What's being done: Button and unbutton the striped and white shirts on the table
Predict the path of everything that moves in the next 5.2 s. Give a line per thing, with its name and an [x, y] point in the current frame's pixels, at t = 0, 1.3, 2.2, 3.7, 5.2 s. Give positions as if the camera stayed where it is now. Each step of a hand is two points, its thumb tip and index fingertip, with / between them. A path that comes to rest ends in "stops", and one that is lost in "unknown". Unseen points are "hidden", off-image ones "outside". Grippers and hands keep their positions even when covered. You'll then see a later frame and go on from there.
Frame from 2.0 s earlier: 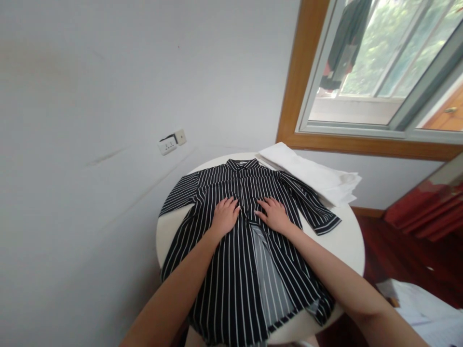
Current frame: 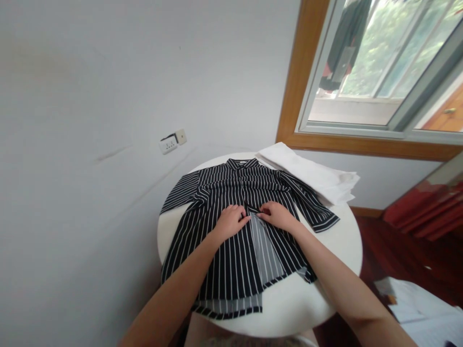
left hand: [251, 216]/[245, 217] [251, 217]/[246, 225] [249, 221]/[248, 227] [244, 219]/[245, 227] [243, 218]/[244, 225]
right hand: [259, 215]/[260, 214] [256, 219]/[253, 216] [252, 221]/[249, 219] [249, 222]/[249, 221] [251, 221]/[249, 226]

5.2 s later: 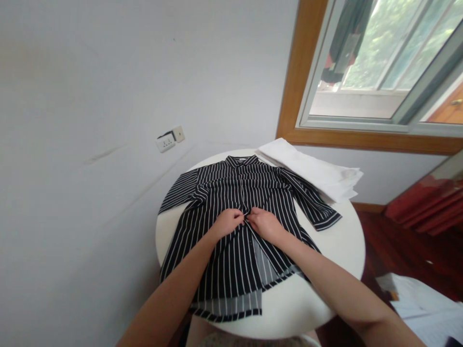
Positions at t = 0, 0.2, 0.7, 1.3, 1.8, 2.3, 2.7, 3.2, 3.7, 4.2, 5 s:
left hand: [242, 217]/[244, 225] [242, 217]/[243, 224] [243, 220]/[242, 225] [242, 215]/[243, 223] [242, 215]/[244, 222] [243, 216]/[244, 222] [243, 216]/[244, 223] [244, 216]/[245, 223] [244, 219]/[243, 225] [240, 214]/[240, 215] [242, 207]/[238, 195]
right hand: [250, 220]/[249, 225] [250, 219]/[246, 222] [251, 219]/[245, 221] [251, 220]/[245, 220] [250, 216]/[246, 216] [250, 218]/[247, 219] [249, 219]/[248, 218] [249, 215]/[248, 218] [249, 213]/[249, 218] [256, 211]/[253, 214] [254, 211]/[256, 196]

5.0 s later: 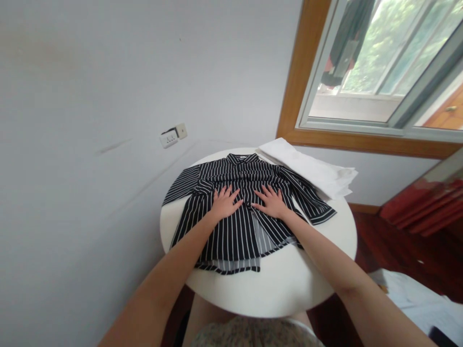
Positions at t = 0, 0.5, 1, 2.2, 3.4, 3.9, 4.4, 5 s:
left hand: [242, 201]/[239, 190] [248, 211]/[246, 211] [253, 225]/[250, 220] [253, 222]/[248, 227] [248, 225]/[249, 228] stops
right hand: [254, 205]/[255, 192] [259, 207]/[257, 208] [259, 220]/[261, 216] [261, 219]/[256, 219] [257, 225]/[254, 225] stops

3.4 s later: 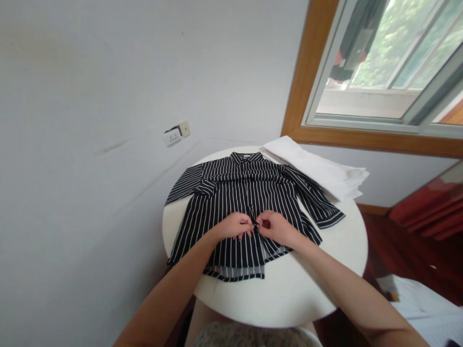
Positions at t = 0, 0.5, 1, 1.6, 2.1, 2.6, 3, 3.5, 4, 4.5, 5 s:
left hand: [251, 228]/[252, 231] [251, 228]/[253, 232] [250, 226]/[253, 230] [250, 226]/[254, 230] [250, 227]/[253, 230] [250, 227]/[254, 230] [251, 225]/[253, 229] [251, 225]/[252, 231] [255, 221]/[249, 232] stops
right hand: [261, 228]/[258, 228] [261, 226]/[258, 224] [260, 230]/[257, 229] [261, 227]/[258, 227] [261, 227]/[256, 225] [259, 229]/[256, 225] [258, 223]/[255, 223] [253, 226]/[255, 225] [256, 225]/[255, 226] [252, 228]/[255, 226] [254, 219]/[256, 225]

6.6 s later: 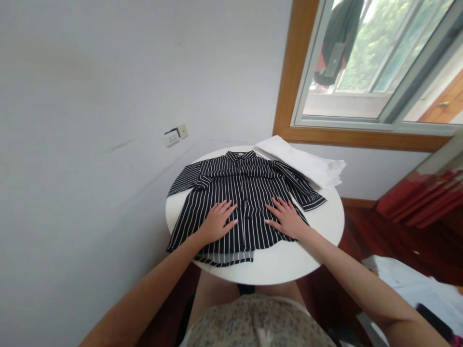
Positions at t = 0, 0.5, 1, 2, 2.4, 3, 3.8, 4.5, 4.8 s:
black shirt with white stripes: [242, 196] [243, 199] [243, 200] [244, 204] [243, 207] [243, 212] [244, 215] [246, 220] [246, 221]
left hand: [236, 221]/[237, 206] [243, 236]/[246, 219] [247, 274]/[246, 263] [242, 221]/[241, 206] [241, 237]/[242, 215] [253, 257]/[260, 232] [252, 234]/[253, 219] [235, 229]/[236, 213] [237, 231]/[237, 213]
right hand: [267, 222]/[266, 205] [264, 240]/[260, 220] [293, 217]/[289, 209] [303, 213]/[300, 211] [259, 229]/[258, 207] [263, 237]/[262, 214] [257, 217]/[255, 204] [267, 218]/[269, 201] [255, 230]/[253, 210]

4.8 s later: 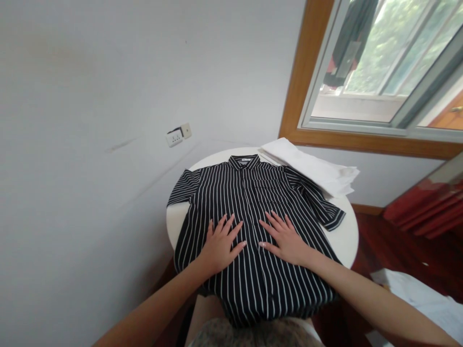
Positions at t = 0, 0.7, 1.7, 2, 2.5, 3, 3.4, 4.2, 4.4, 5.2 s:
left hand: [244, 244]/[243, 223] [245, 216]/[244, 204] [243, 201]/[238, 191] [243, 201]/[239, 195] [229, 184]/[227, 178] [231, 179]/[228, 176] [232, 179]/[228, 173] [234, 175]/[231, 177] [238, 175]/[234, 178] [237, 174]/[236, 177]
right hand: [264, 244]/[261, 220] [261, 211]/[261, 199] [261, 196]/[264, 187] [262, 198]/[265, 191] [259, 182]/[265, 178] [263, 177]/[266, 172] [262, 179]/[263, 173] [256, 178]/[254, 174] [251, 181]/[250, 176] [249, 183]/[245, 179]

